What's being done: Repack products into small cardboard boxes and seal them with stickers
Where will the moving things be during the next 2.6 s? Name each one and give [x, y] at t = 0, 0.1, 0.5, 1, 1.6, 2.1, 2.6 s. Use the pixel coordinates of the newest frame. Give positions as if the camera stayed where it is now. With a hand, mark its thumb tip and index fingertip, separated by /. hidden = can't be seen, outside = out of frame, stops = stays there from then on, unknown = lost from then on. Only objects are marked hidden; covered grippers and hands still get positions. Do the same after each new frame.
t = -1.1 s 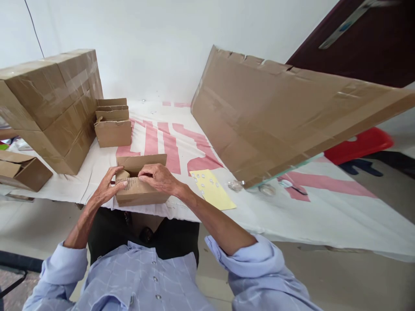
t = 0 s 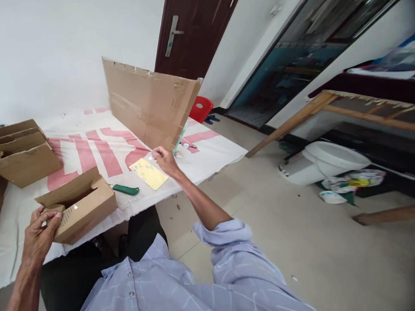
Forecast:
small cardboard box: [79, 208] [79, 208] [79, 207] [86, 206] [78, 210] [85, 208] [88, 213]
scrap of clear tape: [150, 157] [162, 159] [162, 161] [161, 161] hidden hidden [154, 171]
right hand: [152, 155]/[151, 157] [162, 153]/[163, 155] [164, 161]/[164, 161] [164, 161]/[163, 158] [160, 163]/[159, 159] [159, 163]/[160, 165] [118, 185]/[115, 179]

